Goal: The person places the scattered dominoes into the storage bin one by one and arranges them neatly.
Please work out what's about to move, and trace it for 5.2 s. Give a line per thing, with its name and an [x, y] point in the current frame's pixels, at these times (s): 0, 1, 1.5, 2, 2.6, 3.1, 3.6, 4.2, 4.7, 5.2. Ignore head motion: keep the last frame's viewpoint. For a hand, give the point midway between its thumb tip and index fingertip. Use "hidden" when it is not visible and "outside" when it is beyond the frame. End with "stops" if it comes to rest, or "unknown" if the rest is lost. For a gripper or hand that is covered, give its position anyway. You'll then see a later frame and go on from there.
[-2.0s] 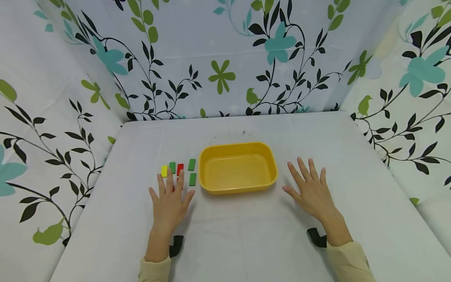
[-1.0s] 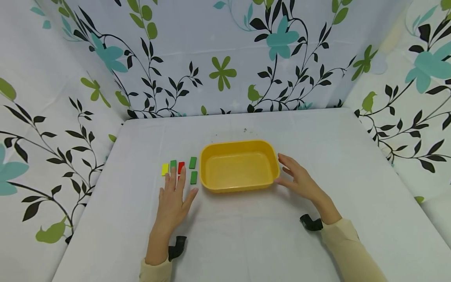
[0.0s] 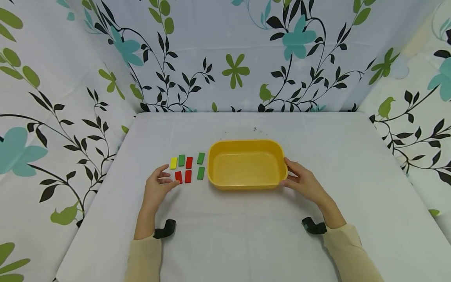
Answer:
red domino: [178, 177] [178, 178] [179, 178] [180, 174] [217, 149] [257, 148] [270, 153] [271, 161] stops
left hand: [170, 172] [175, 178] [175, 178] [176, 174] [213, 150] [252, 147] [265, 153] [266, 161] stops

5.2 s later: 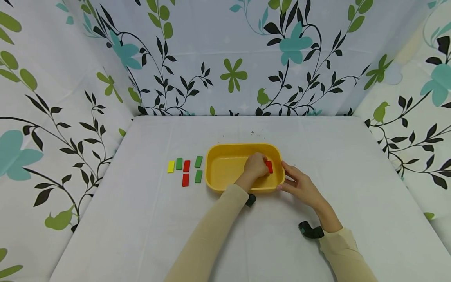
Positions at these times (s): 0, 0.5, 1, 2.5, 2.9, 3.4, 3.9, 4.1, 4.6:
yellow domino: [171, 166] [171, 166] [171, 166] [171, 166] [171, 166] [172, 166] [173, 166] [171, 166] [177, 153]
left hand: [264, 166] [263, 164] [263, 158] [168, 161] [169, 166] [168, 167] [169, 167] [168, 167] [174, 153]

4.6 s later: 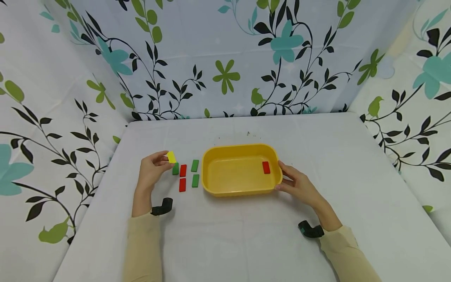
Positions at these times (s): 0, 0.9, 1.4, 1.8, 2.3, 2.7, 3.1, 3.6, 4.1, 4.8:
yellow domino: [171, 157] [249, 151] [258, 161] [259, 165] stops
left hand: [168, 158] [244, 151] [254, 161] [254, 165] [254, 166] [255, 167] [255, 169] [255, 170] [259, 160] [225, 143]

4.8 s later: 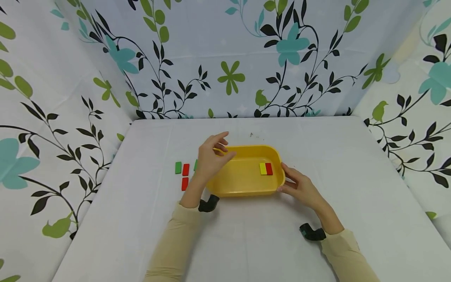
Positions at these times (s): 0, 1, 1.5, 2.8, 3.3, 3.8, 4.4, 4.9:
green domino: [178, 168] [178, 168] [178, 168] [178, 168] [175, 157] [208, 145] [250, 154] [257, 162]
left hand: [229, 143] [170, 158] [173, 166] [174, 167] [172, 158] [205, 146] [247, 154] [253, 163]

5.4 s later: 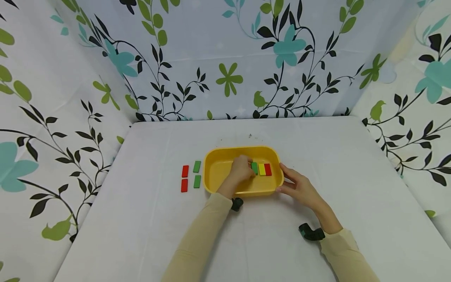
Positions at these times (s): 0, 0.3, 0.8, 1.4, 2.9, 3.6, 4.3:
left hand: [250, 167] [251, 167] [251, 168] [252, 169] [247, 153] [182, 162] [177, 177]

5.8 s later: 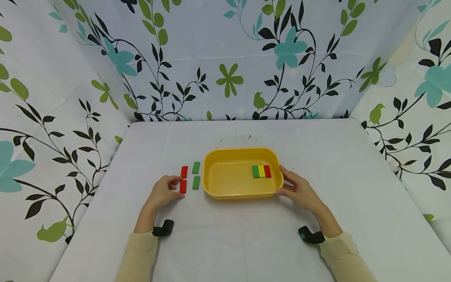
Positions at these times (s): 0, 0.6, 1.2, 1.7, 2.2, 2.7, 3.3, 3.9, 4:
red domino: [183, 186] [183, 186] [181, 180] [195, 166] [216, 158] [237, 155] [248, 163] stops
left hand: [180, 187] [179, 186] [178, 180] [192, 167] [213, 159] [234, 155] [245, 163] stops

